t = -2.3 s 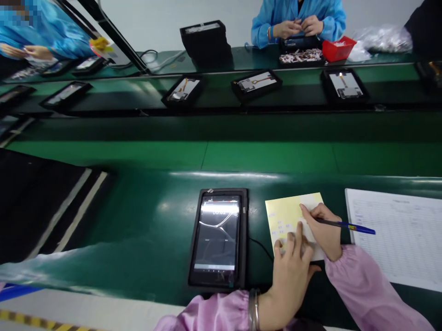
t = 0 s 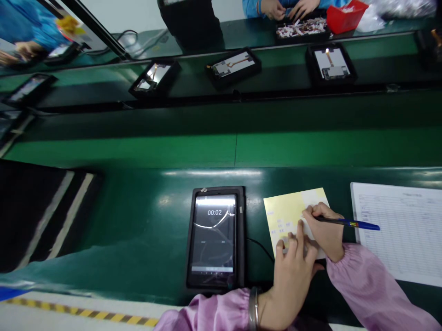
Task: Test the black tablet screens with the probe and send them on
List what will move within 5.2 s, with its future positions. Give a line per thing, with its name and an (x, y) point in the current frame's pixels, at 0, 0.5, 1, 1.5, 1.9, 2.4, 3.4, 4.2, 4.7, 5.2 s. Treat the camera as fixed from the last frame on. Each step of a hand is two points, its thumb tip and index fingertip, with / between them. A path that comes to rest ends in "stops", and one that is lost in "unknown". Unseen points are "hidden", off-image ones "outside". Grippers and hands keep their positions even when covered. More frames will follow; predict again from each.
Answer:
blue ballpoint pen: (345, 222) (345, 223) (344, 222) (347, 223) (348, 222) (349, 223) (353, 228) (353, 222) stops

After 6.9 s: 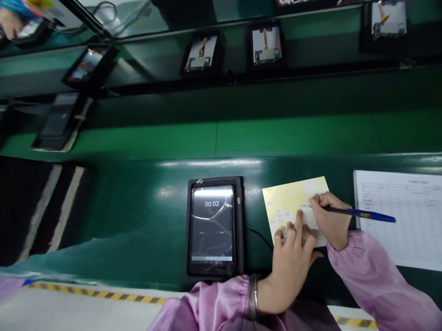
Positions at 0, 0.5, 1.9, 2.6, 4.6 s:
yellow label sheet: (298, 214) (299, 215) (306, 261) (284, 287) hidden
blue ballpoint pen: (356, 212) (344, 229) (365, 310) (338, 311) hidden
left hand: (318, 253)/(306, 228) (315, 252)/(305, 230) (304, 262)/(304, 246) (272, 278)/(274, 278) (220, 222)/(219, 210)
right hand: (312, 194)/(323, 211) (338, 198)/(332, 187) (318, 257)/(341, 256) (289, 276)/(321, 268) unknown

